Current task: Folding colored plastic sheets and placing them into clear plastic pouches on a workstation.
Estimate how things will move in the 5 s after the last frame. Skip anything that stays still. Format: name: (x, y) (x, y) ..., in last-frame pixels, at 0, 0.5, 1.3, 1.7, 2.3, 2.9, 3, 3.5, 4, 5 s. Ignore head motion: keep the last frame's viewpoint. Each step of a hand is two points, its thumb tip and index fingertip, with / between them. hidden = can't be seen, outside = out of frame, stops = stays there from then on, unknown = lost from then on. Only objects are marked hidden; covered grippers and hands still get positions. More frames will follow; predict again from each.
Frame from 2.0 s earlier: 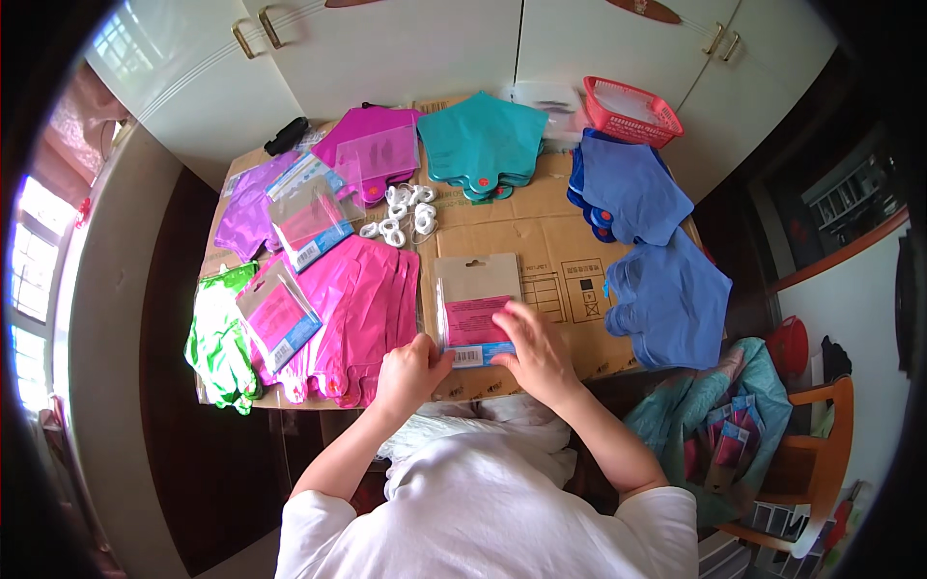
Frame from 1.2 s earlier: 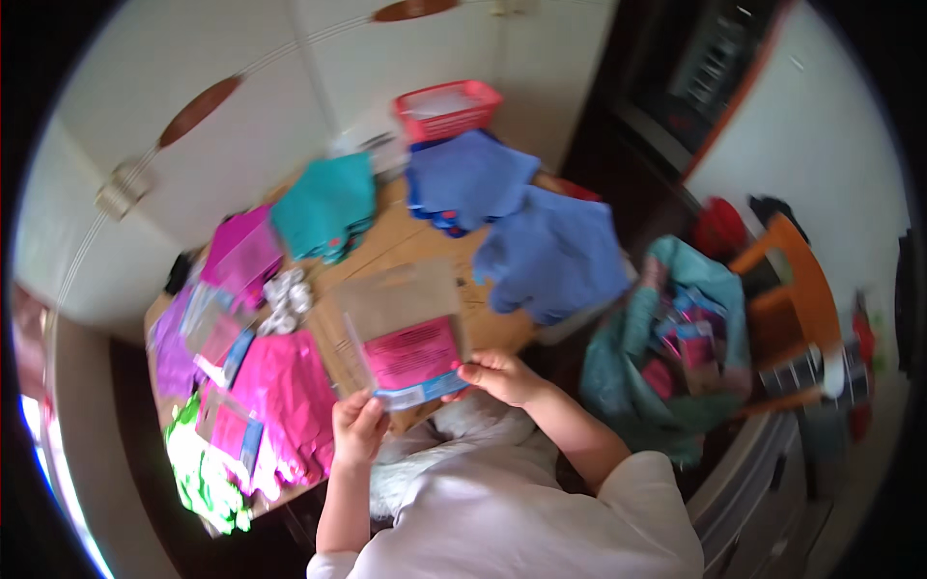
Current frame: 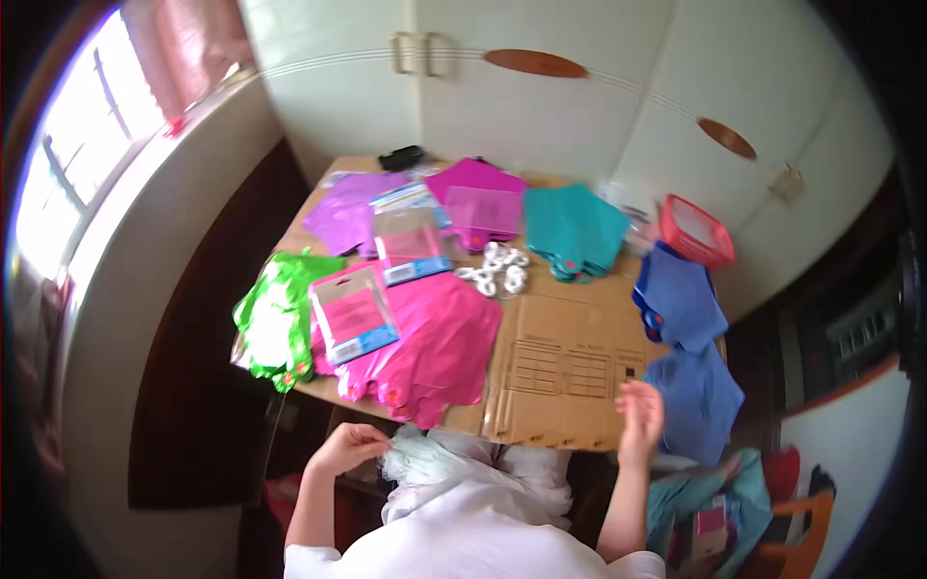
empty clear plastic pouch: hidden (463, 213) (398, 294) (391, 366) (377, 378) (388, 379) (384, 373) (336, 462) (360, 472) hidden
empty clear plastic pouch: (482, 210) (482, 210) (482, 210) (482, 210) (482, 210) (420, 309) (400, 366) (340, 460) (364, 470) hidden
left hand: (388, 448)/(390, 446) (354, 465)/(352, 464) (365, 447)/(374, 437) (363, 390)/(369, 369) (359, 410)/(351, 375) (369, 390)/(382, 361) (358, 392)/(375, 371) (309, 475)/(298, 464) (383, 478)/(380, 473) (319, 339)/(297, 313)
right hand: (629, 397)/(634, 380) (463, 258)/(450, 242) (395, 326)/(383, 317) (408, 402)/(399, 404) (493, 239)/(514, 197) (416, 330)/(399, 318) (391, 413)/(375, 406) (436, 477)/(419, 470) (445, 498)/(433, 489) (385, 331)/(399, 312)

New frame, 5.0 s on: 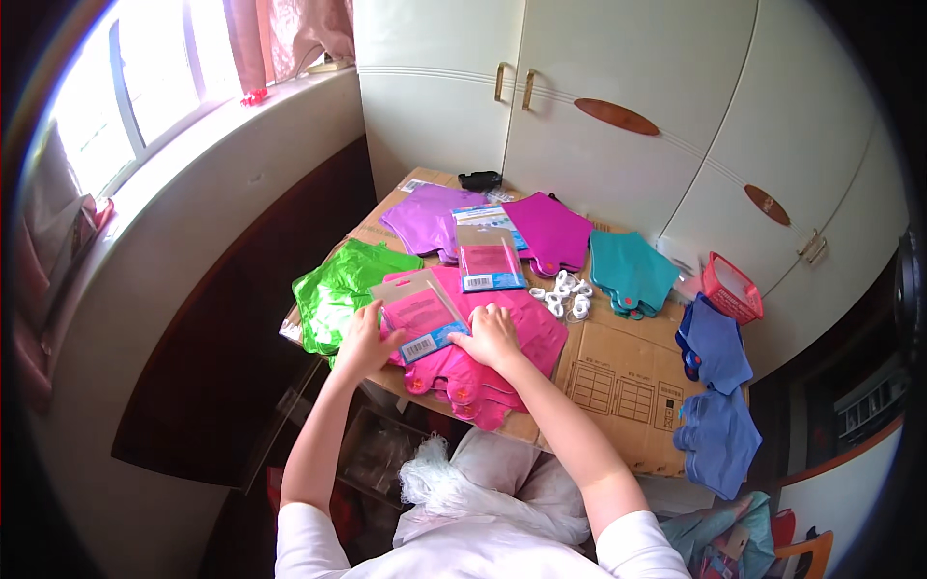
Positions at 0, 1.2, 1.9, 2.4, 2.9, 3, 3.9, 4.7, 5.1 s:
clear plastic outer pouch: (420, 314) (547, 331) (576, 336) (579, 338) stops
brown backing card with blue barcode strip: (420, 314) (547, 331) (576, 336) (579, 338) stops
bundle of pink and purple foil sheets: (420, 316) (549, 347) (576, 351) (580, 353) (583, 362) (585, 362) (587, 355) stops
left hand: (391, 327)/(375, 297) (526, 343)/(539, 326) (551, 340)/(560, 332) (559, 343)/(568, 334) (560, 349)/(568, 338) (564, 351)/(572, 339) (571, 345)/(576, 338) (565, 339)/(568, 334) (570, 336)/(574, 329)
right hand: (455, 334)/(472, 320) (588, 380)/(597, 365) (624, 385)/(630, 385) (618, 393)/(624, 384) (621, 403)/(626, 400) (624, 403)/(628, 399) (624, 393)/(628, 390) (618, 400)/(619, 397) (603, 405)/(609, 390)

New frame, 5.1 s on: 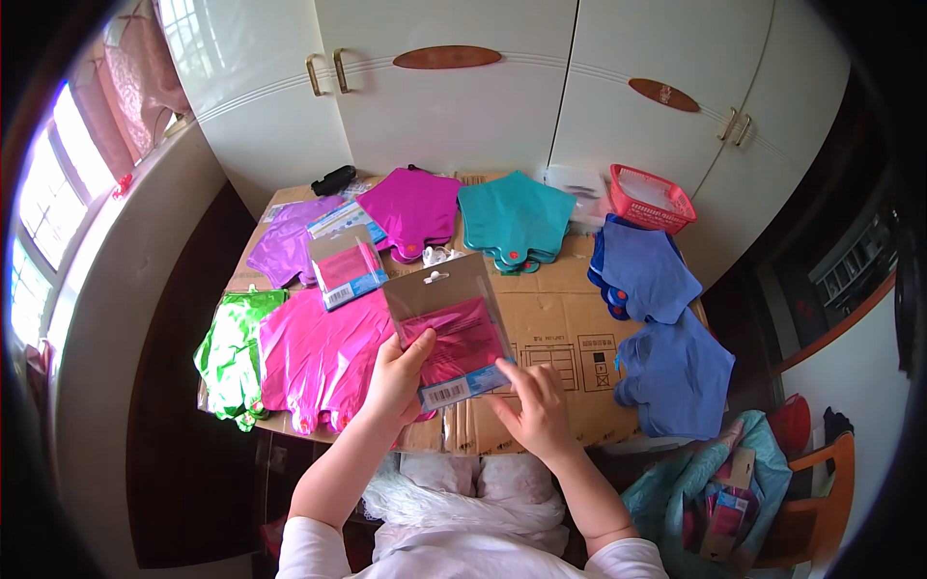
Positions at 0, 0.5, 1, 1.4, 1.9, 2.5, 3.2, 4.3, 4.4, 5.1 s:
clear plastic outer pouch: (448, 331) (454, 334) (418, 300) (450, 328) (442, 310) (462, 337) (335, 323) (307, 316) stops
brown backing card with blue barcode strip: (448, 331) (454, 334) (418, 300) (450, 328) (441, 310) (484, 344) (526, 358) (538, 332) (539, 328) (582, 317)
bundle of pink and purple foil sheets: (452, 340) (457, 340) (420, 303) (454, 333) (445, 315) (485, 347) (529, 360) (568, 333) (573, 330) (639, 322)
small white ribbon coil: hidden hidden hidden hidden hidden hidden hidden (545, 340) (538, 332) (566, 292)
left hand: (428, 330)/(436, 318) (433, 325)/(443, 323) (401, 297)/(411, 293) (432, 320)/(441, 314) (415, 317)/(427, 304) (415, 329)/(423, 323) (309, 273)/(314, 279) (523, 407)/(524, 354) (525, 385)/(515, 338) (542, 355)/(543, 322)
right hand: (500, 391)/(497, 375) (494, 402)/(496, 394) (477, 423)/(469, 427) (476, 384)/(468, 377) (486, 379)/(490, 369) (530, 352)/(532, 350) (573, 367)/(590, 378) (586, 327)/(589, 341) (593, 328)/(595, 343) (670, 338)/(663, 324)

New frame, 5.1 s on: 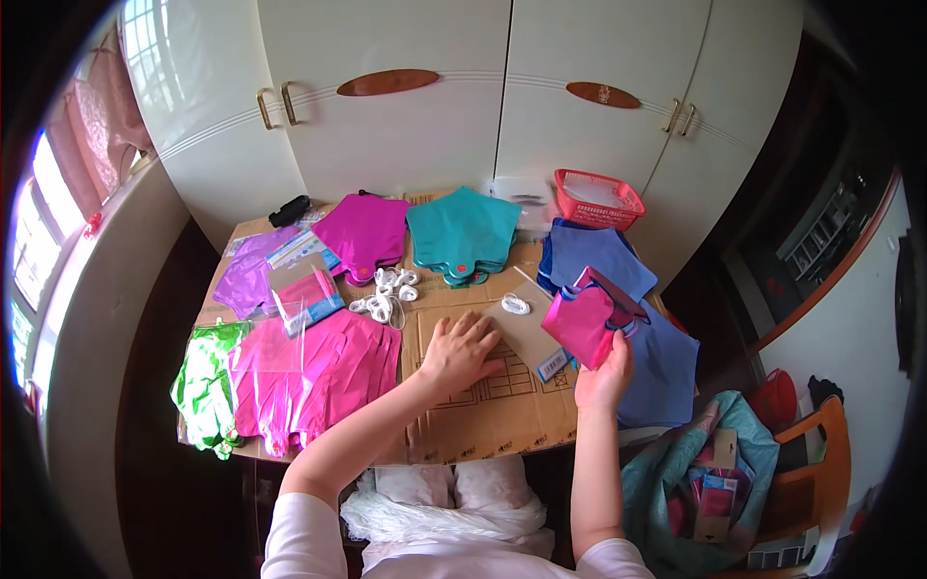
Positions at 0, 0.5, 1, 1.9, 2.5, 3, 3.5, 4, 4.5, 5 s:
bundle of pink and purple foil sheets: (589, 318) (479, 394) (456, 384) (437, 378) (466, 386) (462, 390) (459, 404) stops
left hand: (498, 362)/(495, 330) (447, 371)/(462, 358) (436, 355)/(434, 343) (407, 383)/(400, 359) (418, 387)/(414, 365) (423, 465)/(406, 431) (467, 461)/(486, 463) (475, 469)/(483, 470) (450, 458)/(483, 469) (464, 464)/(480, 472)
right hand: (623, 330)/(614, 317) (512, 374)/(515, 351) (487, 411)/(488, 392) (449, 393)/(443, 354) (472, 358)/(465, 333) (456, 340)/(459, 312) (455, 350)/(461, 321) (448, 329)/(453, 310) (451, 317)/(464, 323) (446, 316)/(460, 321)

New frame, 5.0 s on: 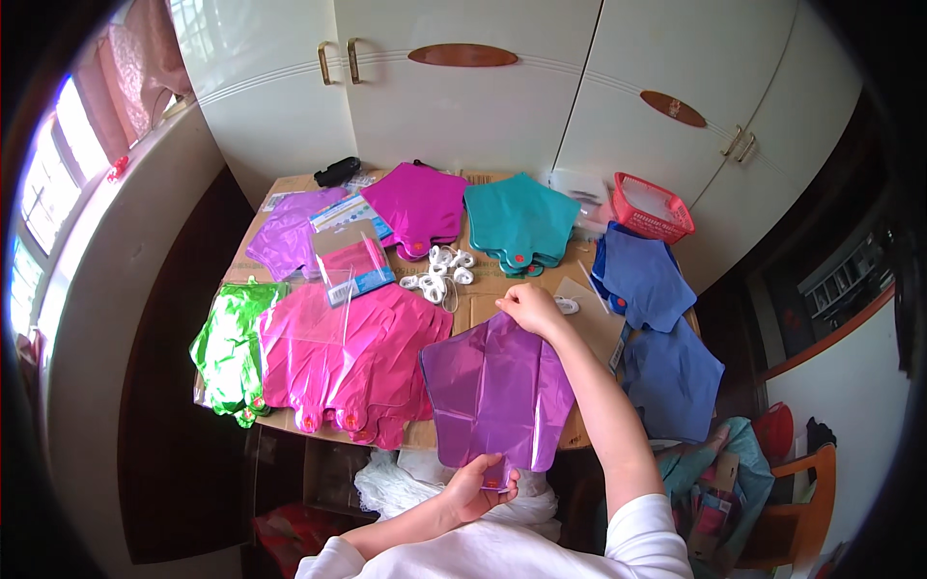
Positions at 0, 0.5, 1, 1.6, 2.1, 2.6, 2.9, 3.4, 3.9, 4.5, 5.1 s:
left hand: (495, 453)/(509, 462) (502, 451)/(518, 460) (500, 454)/(518, 461) (452, 411)/(431, 401) (451, 420)/(436, 423) (480, 435)/(474, 426) (480, 436)/(475, 423) (446, 385)/(425, 367) (438, 368)/(417, 363) (494, 477)/(497, 471) (486, 438)/(510, 450)
right hand: (496, 302)/(507, 309) (486, 309)/(498, 297) (479, 380)/(477, 347) (472, 381)/(466, 342) (472, 384)/(467, 339) (478, 382)/(468, 340) (486, 374)/(472, 341) (479, 372)/(472, 345) (479, 372)/(472, 344) (489, 333)/(488, 302) (497, 305)/(494, 295)

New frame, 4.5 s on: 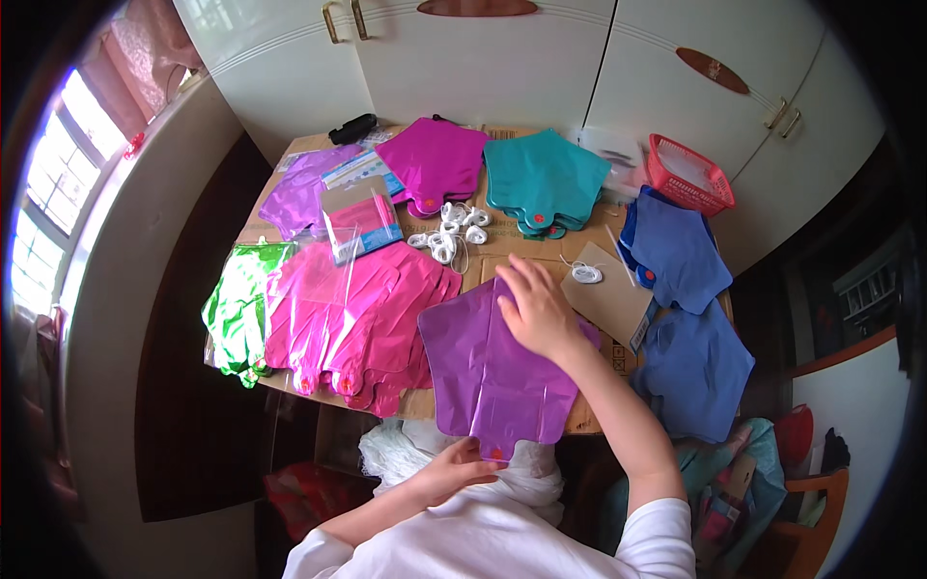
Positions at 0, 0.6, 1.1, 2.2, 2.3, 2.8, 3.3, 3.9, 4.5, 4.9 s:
bundle of pink and purple foil sheets: (501, 365) (502, 359) (506, 357) (517, 357) (519, 357) stops
left hand: (493, 456)/(499, 448) (491, 412)/(515, 428) (491, 415)/(514, 429) (459, 381)/(444, 380) (466, 385)/(454, 381) (483, 395)/(472, 392) (491, 389)/(489, 379) (489, 388)/(497, 325) (488, 389)/(494, 324) (484, 354)/(488, 300)
right hand: (500, 300)/(501, 266) (513, 269)/(510, 258) (485, 346)/(479, 323) (477, 351)/(477, 301) (478, 352)/(476, 304) (492, 342)/(486, 311) (502, 319)/(507, 314) (510, 317)/(514, 309) (505, 329)/(518, 305) (495, 387)/(505, 352)

